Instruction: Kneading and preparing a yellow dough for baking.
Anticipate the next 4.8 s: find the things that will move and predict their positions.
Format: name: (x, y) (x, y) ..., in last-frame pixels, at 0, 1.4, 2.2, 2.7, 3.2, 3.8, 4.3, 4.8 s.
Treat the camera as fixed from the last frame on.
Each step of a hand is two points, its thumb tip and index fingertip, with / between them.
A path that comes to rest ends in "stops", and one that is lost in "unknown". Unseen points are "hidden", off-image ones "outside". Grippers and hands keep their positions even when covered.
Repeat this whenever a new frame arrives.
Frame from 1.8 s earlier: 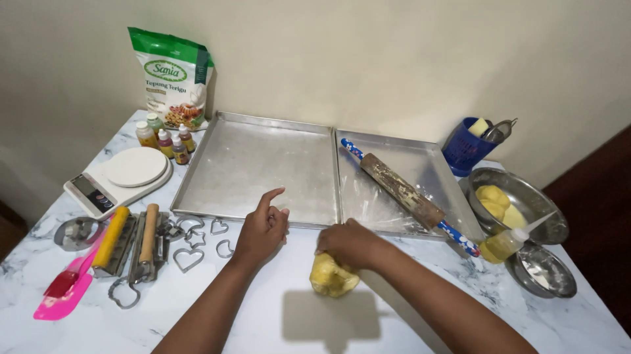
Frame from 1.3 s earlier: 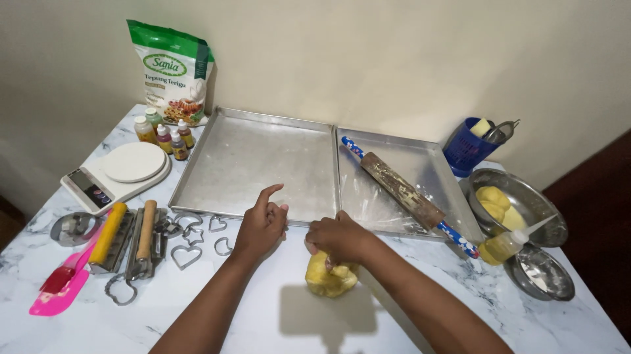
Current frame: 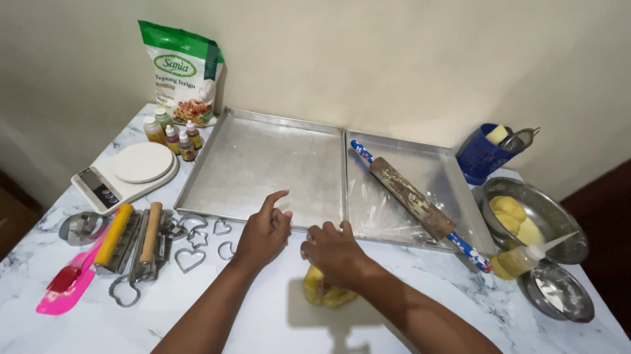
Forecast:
yellow dough lump: (326, 285) (334, 273) stops
left hand: (291, 214)/(288, 194) (299, 225)/(296, 206) (283, 235)/(274, 214) (288, 232)/(278, 214) (296, 231)/(286, 212) (305, 230)/(302, 209) (303, 223)/(302, 204) (307, 225)/(306, 204)
right hand: (323, 289)/(308, 258) (611, 267)/(609, 255) (561, 294)/(542, 280) (548, 289)/(539, 280) (549, 285)/(545, 278) (562, 262)/(550, 255) (407, 251)/(398, 244) (370, 256)/(360, 243)

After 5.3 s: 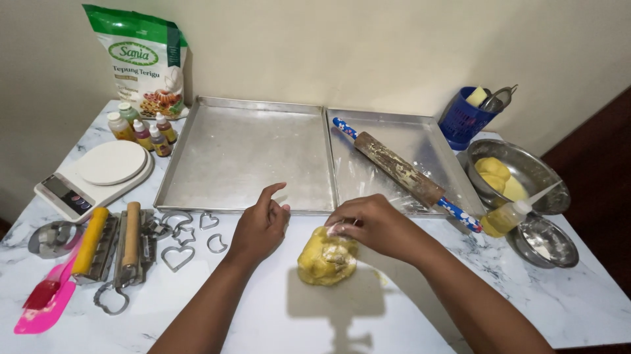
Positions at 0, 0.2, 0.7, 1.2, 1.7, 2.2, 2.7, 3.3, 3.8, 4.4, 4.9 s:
yellow dough lump: (327, 257) (327, 257) (320, 258) (323, 254) (320, 252) (321, 252) (321, 255) (318, 253) (313, 253) (325, 231) (328, 233)
right hand: (334, 233)/(326, 225) (327, 242)/(311, 232) (332, 268)/(314, 228) (339, 256)/(325, 219) (334, 255)/(333, 228) (334, 252)/(336, 227) (332, 255)/(335, 234) (330, 246)/(326, 231) (325, 244)/(320, 232) (342, 252)/(333, 231) (337, 258)/(326, 211)

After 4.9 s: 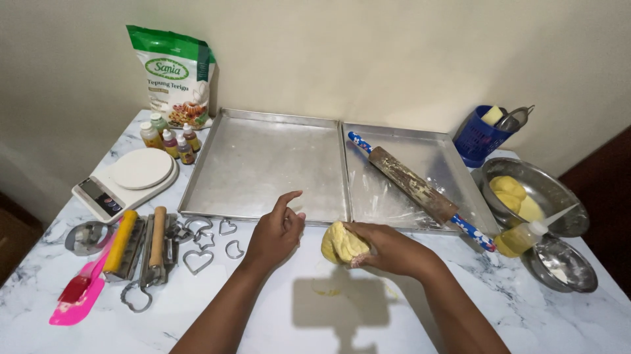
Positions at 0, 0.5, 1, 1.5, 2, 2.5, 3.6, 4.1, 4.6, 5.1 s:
yellow dough lump: (343, 244) (337, 257) (340, 268) (327, 272) (325, 282) (336, 285) (361, 288) (345, 282) stops
right hand: (352, 270)/(342, 223) (349, 269)/(337, 242) (357, 268)/(342, 241) (334, 274)/(311, 253) (328, 276)/(299, 269) (334, 308)/(316, 279) (383, 320)/(354, 268) (367, 291)/(351, 276) (364, 285)/(344, 267) (371, 307)/(331, 280)

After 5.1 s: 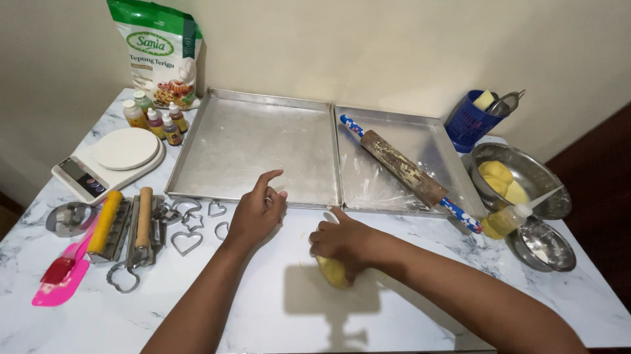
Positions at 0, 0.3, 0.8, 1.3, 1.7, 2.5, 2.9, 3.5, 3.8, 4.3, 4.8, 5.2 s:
yellow dough lump: (333, 264) (344, 264) (352, 260) (329, 249) (322, 237) (319, 243) (358, 240) (336, 224) (322, 238) (336, 256) (333, 262) (333, 261)
right hand: (357, 284)/(317, 258) (356, 263)/(338, 254) (370, 274)/(359, 269) (334, 239)/(329, 243) (337, 253)/(332, 242) (327, 251)/(316, 245) (362, 240)/(347, 237) (321, 226)/(322, 225) (311, 252)/(310, 255) (353, 283)/(334, 286) (323, 250)/(327, 228) (320, 264)/(327, 224)

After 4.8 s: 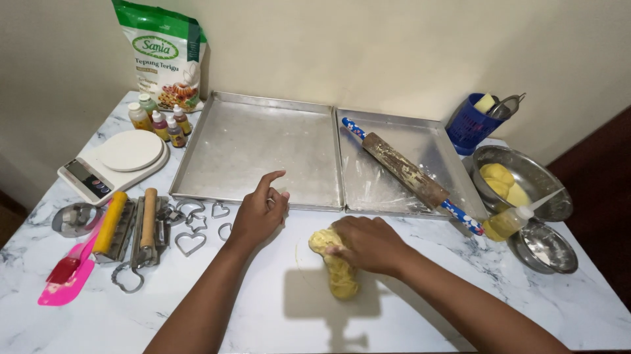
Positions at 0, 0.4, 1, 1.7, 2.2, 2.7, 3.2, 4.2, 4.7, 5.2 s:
yellow dough lump: (336, 263) (337, 262) (374, 244) (373, 257) (368, 260) (357, 260) (352, 258) (356, 263) stops
right hand: (327, 250)/(330, 229) (324, 264)/(330, 225) (383, 255)/(372, 223) (403, 275)/(375, 245) (385, 265)/(360, 237) (364, 259)/(353, 239) (353, 247)/(352, 238) (361, 251)/(348, 242) (354, 250)/(347, 241) (355, 243)/(330, 232)

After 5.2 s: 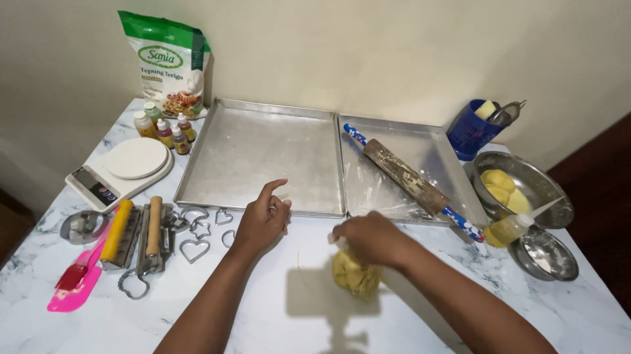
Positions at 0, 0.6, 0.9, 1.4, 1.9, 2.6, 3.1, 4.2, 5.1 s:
yellow dough lump: (356, 271) (368, 261) (375, 277) (397, 276) (363, 264) (361, 262) (354, 265) (347, 269) (395, 251)
right hand: (357, 249)/(332, 238) (350, 287)/(334, 264) (378, 287)/(358, 266) (424, 286)/(405, 268) (382, 270)/(372, 260) (381, 257)/(351, 233) (369, 268)/(346, 250) (353, 290)/(326, 260) (407, 262)/(389, 242)

